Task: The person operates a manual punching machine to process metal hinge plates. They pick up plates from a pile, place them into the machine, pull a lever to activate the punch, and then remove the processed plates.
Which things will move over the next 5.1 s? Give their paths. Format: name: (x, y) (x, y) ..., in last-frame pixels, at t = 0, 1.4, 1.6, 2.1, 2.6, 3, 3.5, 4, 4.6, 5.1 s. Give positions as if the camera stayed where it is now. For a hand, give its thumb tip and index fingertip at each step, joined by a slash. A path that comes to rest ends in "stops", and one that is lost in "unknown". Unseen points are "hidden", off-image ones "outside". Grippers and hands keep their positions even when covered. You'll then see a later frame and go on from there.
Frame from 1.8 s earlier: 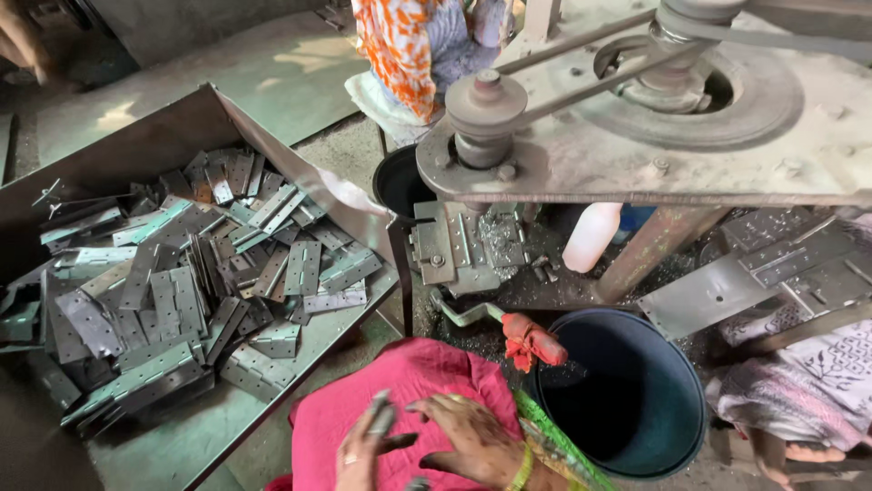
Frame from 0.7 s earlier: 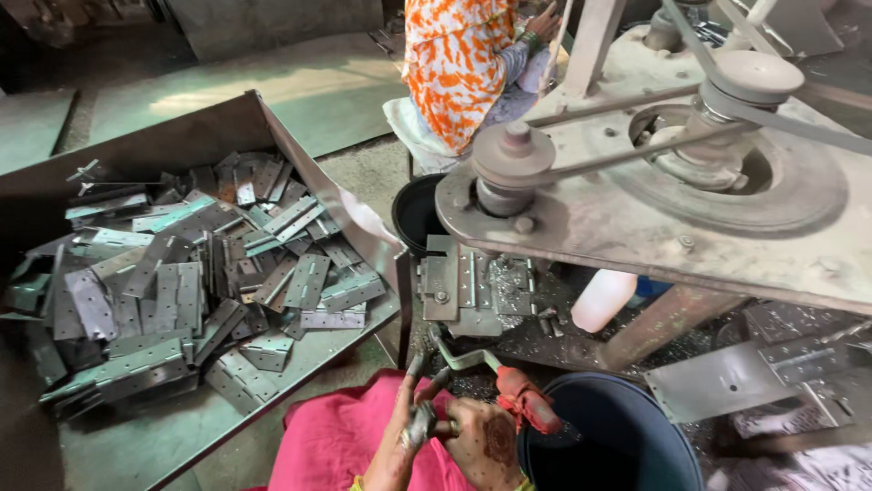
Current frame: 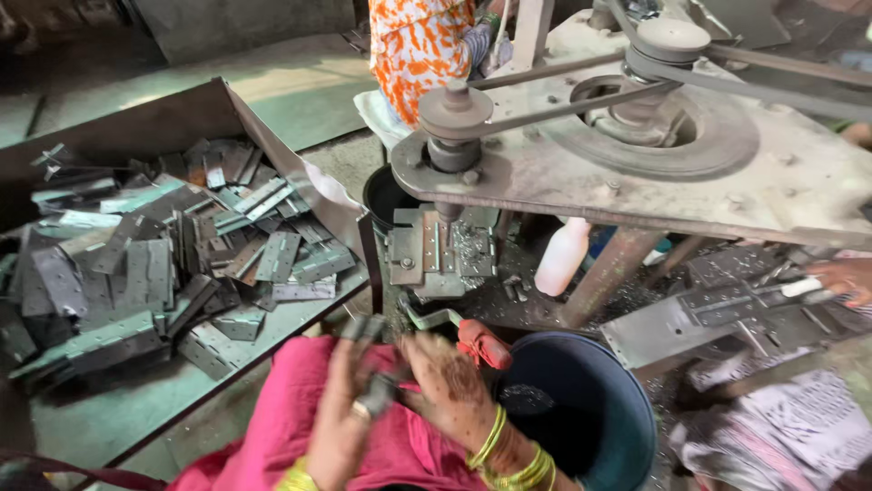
metal lever with red-wrapped handle: (461, 325) (461, 325) (461, 325) (461, 325) (461, 325) (467, 329) (476, 367) (473, 354) (478, 356) (478, 373)
steel hinge plate: (322, 262) (322, 262) (322, 262) (322, 262) (322, 262) (336, 263) (313, 272) (437, 301) (445, 270) (445, 265)
left hand: (390, 389)/(358, 323) (366, 355)/(371, 331) (411, 371)/(417, 353) outside (314, 370)/(327, 363) (323, 277)/(323, 260) (306, 287)/(304, 273) (455, 338)/(453, 311) (456, 311)/(454, 286) (426, 283)/(430, 271)
right hand: (395, 389)/(400, 330) (430, 483)/(433, 430) (513, 478)/(522, 405) outside/(570, 415) (505, 363)/(499, 325) (482, 351)/(492, 335) (482, 412)/(501, 375) (480, 388)/(500, 357) (483, 387)/(503, 360) (484, 407)/(504, 381)

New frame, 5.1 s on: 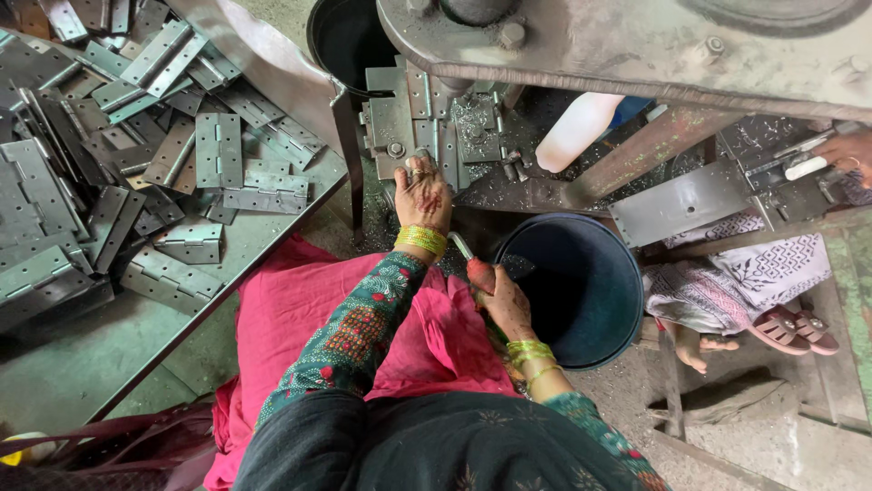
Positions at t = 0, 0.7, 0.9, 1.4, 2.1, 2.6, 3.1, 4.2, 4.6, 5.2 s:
steel hinge plate: (436, 147) (436, 144) (434, 140) (431, 121) (430, 115) (432, 100) (426, 92) (441, 145) (439, 145) (434, 132)
left hand: (408, 167)/(412, 152) (437, 181)/(431, 166) (441, 181)/(433, 163) (400, 137)/(406, 131) (441, 159)/(430, 148) (437, 146)/(429, 156) (427, 115)/(419, 109) (457, 165)/(449, 163) (444, 171)/(437, 172) (444, 174)/(436, 173)
right hand: (478, 290)/(495, 262) (482, 289)/(493, 274) (470, 289)/(490, 266) (474, 290)/(496, 273) (473, 284)/(494, 271) (480, 282)/(500, 270) (475, 290)/(498, 278) (473, 281)/(499, 262) (478, 280)/(497, 271) (478, 284)/(493, 282)

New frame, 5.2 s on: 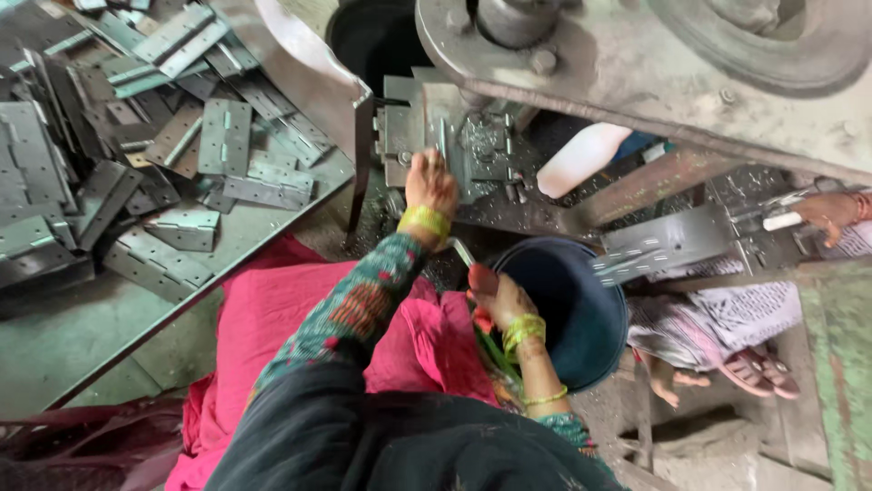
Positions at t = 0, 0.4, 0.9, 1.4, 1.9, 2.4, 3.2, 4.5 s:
steel hinge plate: (441, 145) (442, 129) (440, 106) (441, 106) (441, 106) (441, 106) (441, 106) hidden
steel hinge plate: (225, 136) (225, 136) (225, 136) (225, 136) (241, 142) (393, 179) (442, 155) (441, 120)
left hand: (445, 187)/(437, 185) (446, 161)/(439, 158) (437, 140)/(431, 140) (385, 201)/(374, 175) (241, 160)/(219, 155) (374, 202)/(381, 185) (442, 194)/(440, 179) (440, 153)/(436, 150)
right hand: (468, 299)/(482, 299) (467, 296)/(489, 287) (469, 298)/(492, 289) (476, 296)/(499, 290) (470, 303)/(493, 287) stops

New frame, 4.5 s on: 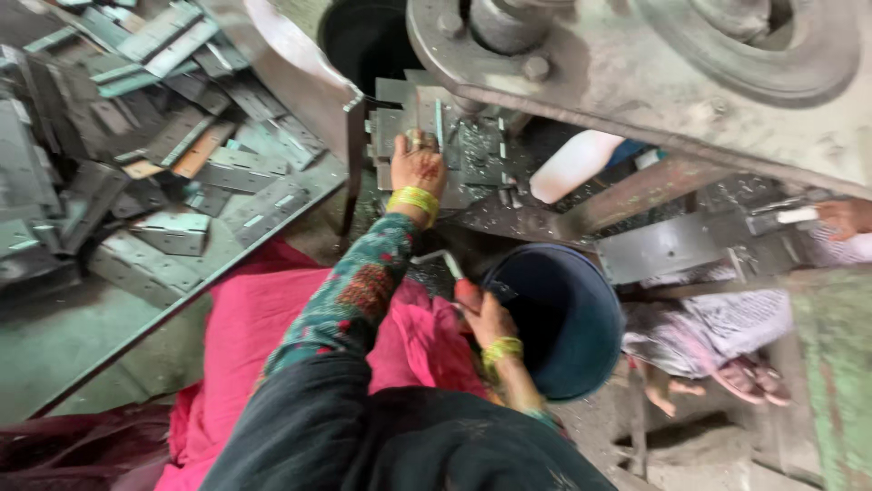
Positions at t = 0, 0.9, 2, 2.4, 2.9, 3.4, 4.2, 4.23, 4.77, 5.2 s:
metal lever with red-wrapped handle: (459, 277) (463, 272) (465, 269) (468, 268) (459, 276) (458, 280) (458, 280) (459, 280) (459, 279) (475, 263)
steel hinge plate: (437, 125) (437, 111) (440, 162) (442, 165) (442, 167) (441, 144) (437, 110) stops
left hand: (436, 158)/(432, 155) (430, 150)/(427, 126) (444, 190)/(437, 190) (436, 195)/(434, 190) (442, 195)/(436, 194) (443, 178)/(438, 183) (419, 97)/(419, 96) (416, 100)/(413, 97) (434, 129)/(429, 115) (311, 209)/(302, 188)
right hand: (460, 303)/(483, 292) (464, 304)/(485, 290) (462, 303)/(481, 293) (463, 304)/(478, 298) (458, 302)/(481, 292) (460, 302)/(486, 284) (463, 303)/(487, 293) (460, 304)/(484, 293) (456, 302)/(483, 283) (479, 292)/(500, 275)

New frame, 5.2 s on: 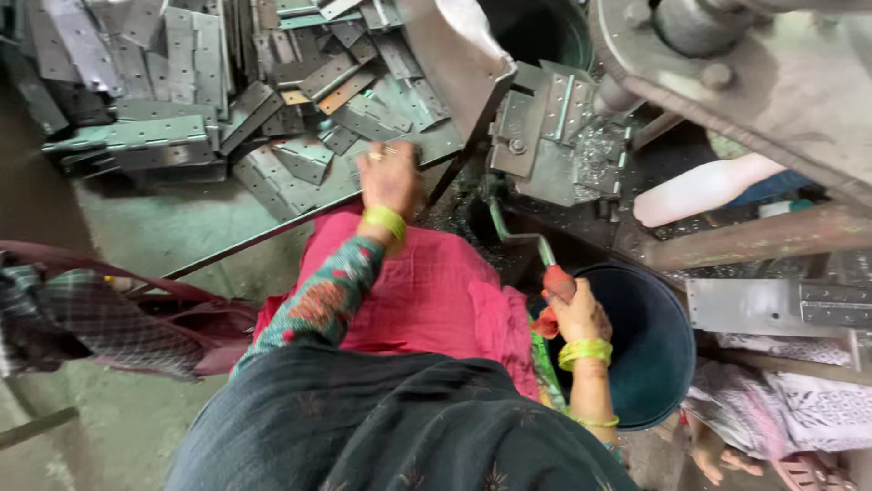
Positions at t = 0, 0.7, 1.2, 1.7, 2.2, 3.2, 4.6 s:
metal lever with red-wrapped handle: (550, 265) (534, 271) (539, 269) (527, 274) stops
steel hinge plate: (398, 153) (526, 172) (550, 158) (551, 153) (556, 135) (560, 121) (544, 182)
left hand: (412, 170)/(410, 149) (510, 190)/(524, 168) (530, 199)/(533, 170) (528, 185)/(530, 173) (537, 175)/(528, 172) (538, 161)/(525, 166) (526, 200)/(527, 177)
right hand: (547, 293)/(572, 283) (518, 295)/(544, 280) (532, 298)/(551, 288) (519, 294)/(543, 287) stops

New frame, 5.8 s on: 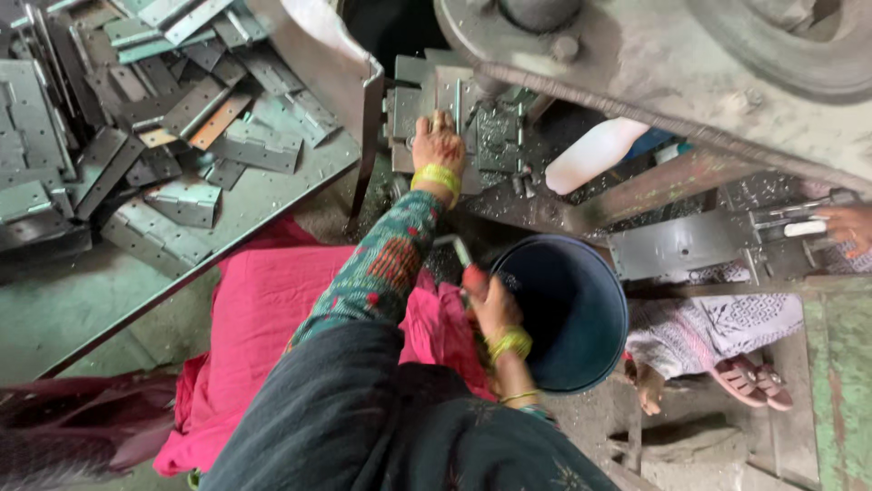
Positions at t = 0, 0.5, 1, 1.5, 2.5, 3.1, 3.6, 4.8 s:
steel hinge plate: (456, 109) (450, 91) (456, 91) (453, 87) (453, 87) (453, 87) (453, 87) hidden
steel hinge plate: (258, 146) (258, 146) (258, 146) (269, 150) (456, 165) (454, 145) (454, 130) (452, 94)
left hand: (456, 146)/(450, 145) (442, 117)/(436, 122) (444, 113)/(440, 99) (268, 151)/(271, 122) (466, 204)/(463, 181) (453, 175)/(447, 172) (446, 172)/(438, 171) (445, 126)/(442, 112)

